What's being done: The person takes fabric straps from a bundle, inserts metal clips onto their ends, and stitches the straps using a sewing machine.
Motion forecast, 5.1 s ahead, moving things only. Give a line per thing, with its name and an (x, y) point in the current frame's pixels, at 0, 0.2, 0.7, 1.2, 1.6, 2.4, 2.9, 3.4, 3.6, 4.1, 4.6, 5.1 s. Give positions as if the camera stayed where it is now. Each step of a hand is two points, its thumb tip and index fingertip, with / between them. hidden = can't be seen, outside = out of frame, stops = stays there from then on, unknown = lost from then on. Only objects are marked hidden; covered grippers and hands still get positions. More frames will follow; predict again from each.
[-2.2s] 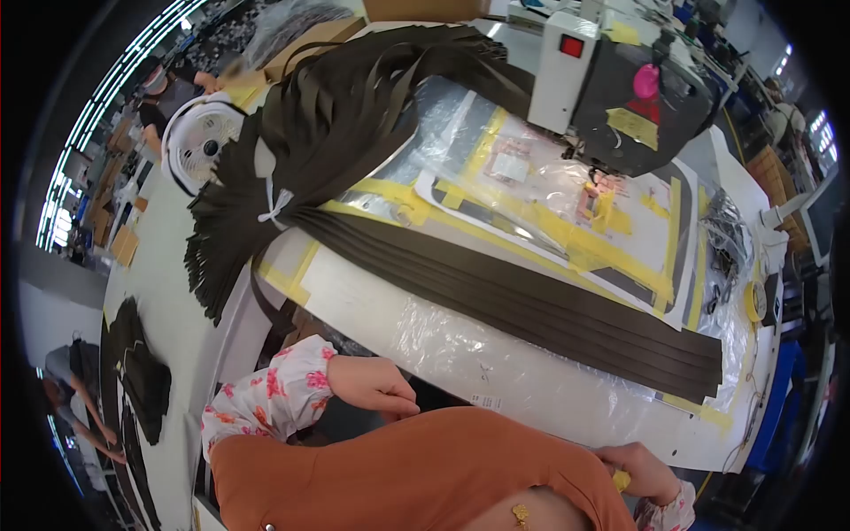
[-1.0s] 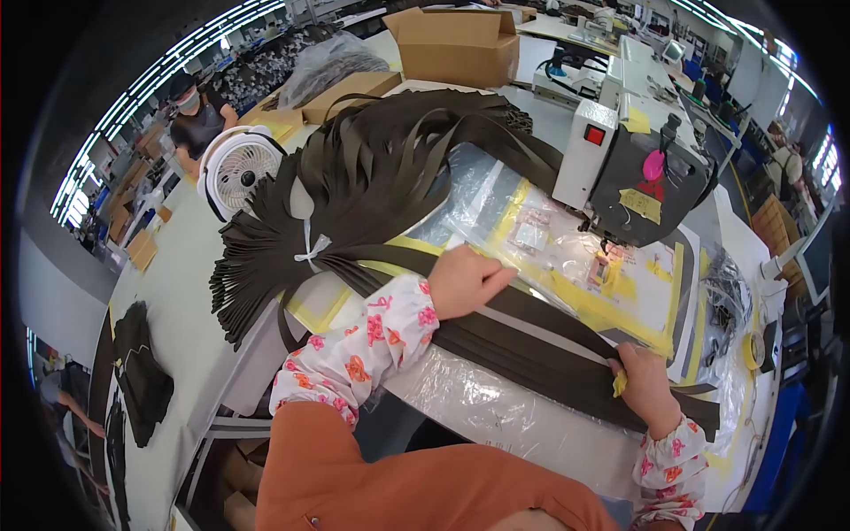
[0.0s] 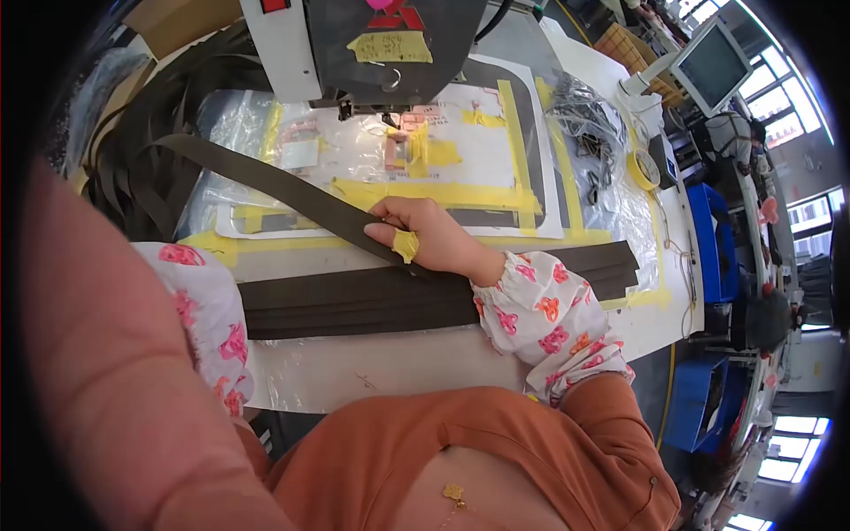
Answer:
dark olive fabric strap: (246, 170) (238, 166) (219, 159) (251, 170) (222, 167) (212, 162) (222, 163) (234, 162) (235, 161) (236, 167) (234, 164) (223, 162)
dark metal snap clip: hidden hidden hidden hidden hidden (436, 174) (425, 187) (435, 215) (431, 221) (433, 224) (423, 216) (410, 222)
left hand: (326, 323)/(346, 142) (357, 365)/(435, 287) unknown
right hand: (371, 231)/(377, 224) (370, 236)/(380, 228) (376, 241)/(379, 230) (468, 225)/(460, 217) (578, 141)/(585, 132) (434, 178)/(439, 167) (411, 188)/(424, 177) (419, 166)/(409, 193) (411, 172)/(403, 200) (415, 168)/(405, 192) (414, 176)/(423, 193) (398, 177)/(405, 187)

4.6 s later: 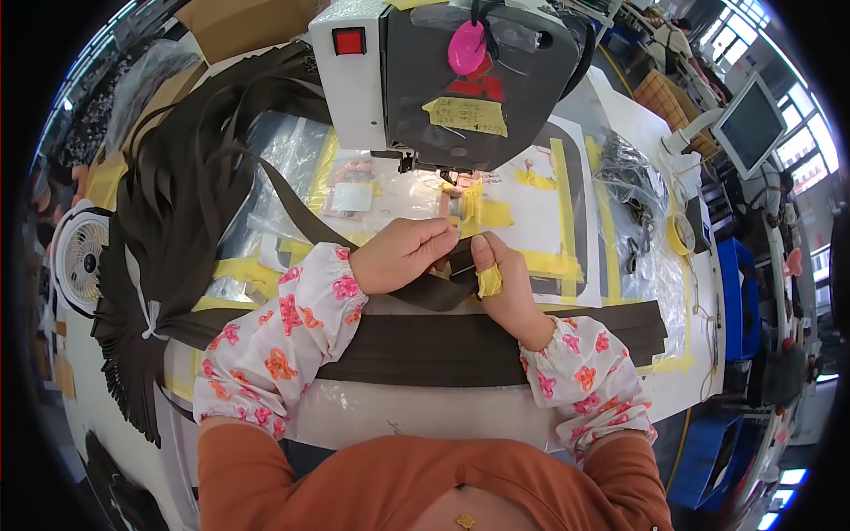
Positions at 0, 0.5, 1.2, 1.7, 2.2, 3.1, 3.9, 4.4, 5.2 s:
dark olive fabric strap: (286, 196) (270, 192) (293, 140) (300, 156) (293, 163) (286, 167) (286, 166) (282, 159) (286, 153)
dark metal snap clip: (474, 280) (462, 286) (505, 264) (493, 228) (499, 205) (464, 200) (459, 203) hidden hidden
left hand: (457, 241)/(447, 251) (451, 248)/(443, 245) (451, 238)/(457, 217) (441, 214)/(447, 198) (441, 227)/(454, 212) (437, 233)/(442, 221) (429, 217)/(450, 208) (432, 217)/(443, 207) (427, 211)/(438, 201)
right hand: (471, 241)/(476, 257) (455, 241)/(460, 250) (474, 215)/(475, 232) (468, 224)/(481, 197) (479, 216)/(480, 192) (473, 229)/(468, 209) (479, 231)/(467, 207) (477, 232)/(468, 217) (478, 230)/(469, 210)

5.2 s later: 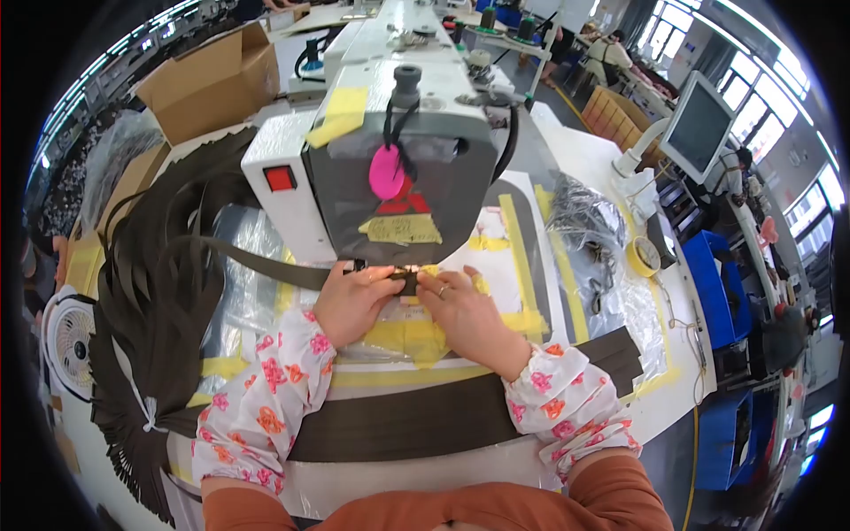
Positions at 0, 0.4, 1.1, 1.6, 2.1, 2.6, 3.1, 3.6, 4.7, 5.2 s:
dark olive fabric strap: (250, 260) (249, 258) (249, 247) (248, 257) (243, 263) (239, 259) (254, 251) (307, 275) (239, 200) (239, 200)
left hand: (388, 298)/(397, 287) (387, 295)/(396, 284) (385, 282)/(394, 272) (388, 300)/(397, 291) (387, 309)/(393, 297) (388, 300)/(397, 294) (382, 282)/(396, 278) (293, 249)/(286, 242) (280, 295)/(275, 260) (324, 444)/(315, 410)
right hand: (438, 310)/(426, 293) (439, 308)/(428, 292) (441, 295)/(423, 273) (443, 312)/(418, 291) (441, 315)/(418, 296) (438, 311)/(421, 294) (435, 299)/(423, 281) (432, 306)/(426, 291) (310, 323)/(287, 307) unknown

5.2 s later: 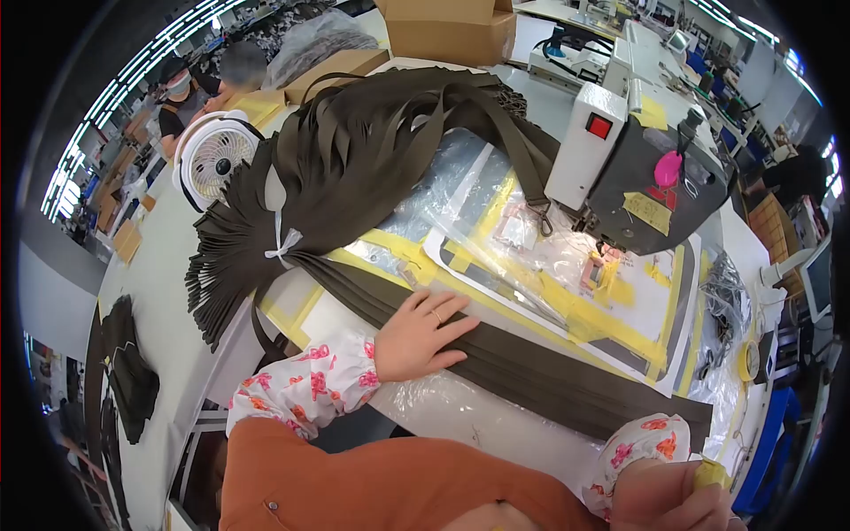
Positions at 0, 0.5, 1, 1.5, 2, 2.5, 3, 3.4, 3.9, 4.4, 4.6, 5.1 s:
dark olive fabric strap: (494, 333) (494, 333) (546, 334) (567, 301) (510, 209) (474, 180) (463, 173) (461, 168) (473, 176) (490, 173) (490, 170) (506, 181)
dark metal snap clip: hidden hidden hidden hidden hidden hidden (716, 324) (613, 293) (612, 303) (607, 329) (607, 337) (605, 340)
left hand: (457, 354)/(475, 320) (462, 363)/(471, 327) (479, 311)/(475, 303) (475, 265)/(448, 270) (584, 345)/(585, 323) (585, 325)/(569, 315) (596, 315)/(583, 308) (591, 288)/(580, 285) (595, 313)/(594, 298) (573, 250)/(576, 239) (541, 223)/(544, 211) (598, 294)/(600, 287)

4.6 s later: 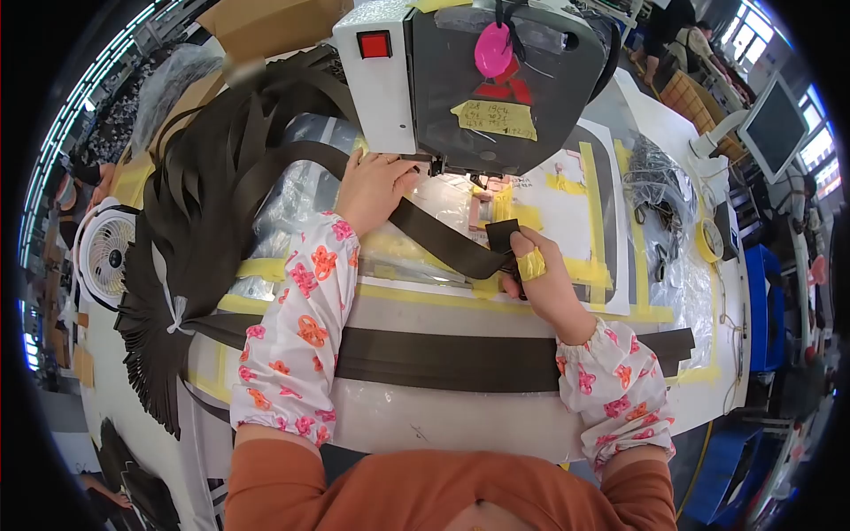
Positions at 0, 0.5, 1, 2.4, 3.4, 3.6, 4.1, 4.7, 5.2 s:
dark olive fabric strap: (316, 151) (338, 155) (328, 159) (333, 163) (322, 148) (331, 139) (349, 136) (311, 131) (338, 125)
dark metal snap clip: (518, 283) (516, 287) (513, 289) (501, 283) (529, 261) (515, 242) (524, 213) (506, 219) hidden
left hand: (404, 180)/(404, 165) (487, 237)/(490, 228) (481, 247)/(486, 233) (477, 242)/(475, 242) (480, 248)/(489, 226) (471, 225)/(475, 213) (472, 232)/(489, 215) (473, 238)/(478, 223) (472, 239)/(481, 222)
right hand: (511, 236)/(512, 262) (509, 237)/(504, 262) (505, 241)/(491, 262) (494, 239)/(499, 251) (510, 219)/(501, 236) (533, 194)/(507, 204) (500, 225)/(508, 198) (503, 231)/(496, 201) (509, 233)/(497, 209)

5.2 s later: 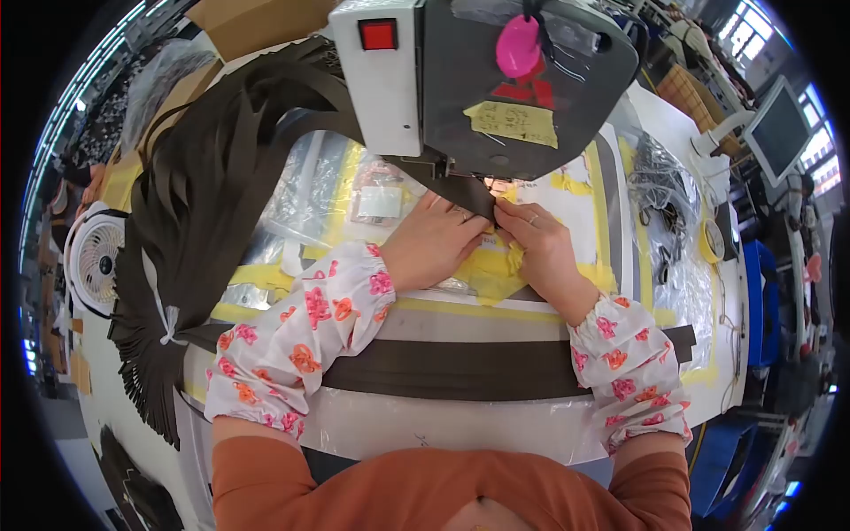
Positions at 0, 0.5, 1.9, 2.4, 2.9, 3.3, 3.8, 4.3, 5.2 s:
dark olive fabric strap: (332, 122) (335, 119) (325, 153) (334, 152) (330, 141) (317, 134) (313, 144) (320, 141) (327, 130)
left hand: (475, 244)/(485, 225) (456, 231)/(477, 216) (468, 222)/(477, 212) (450, 212)/(472, 205) (459, 193)/(479, 190) (454, 191)/(479, 186) (468, 225)/(474, 216) (463, 225)/(465, 219) (454, 203)/(465, 203)

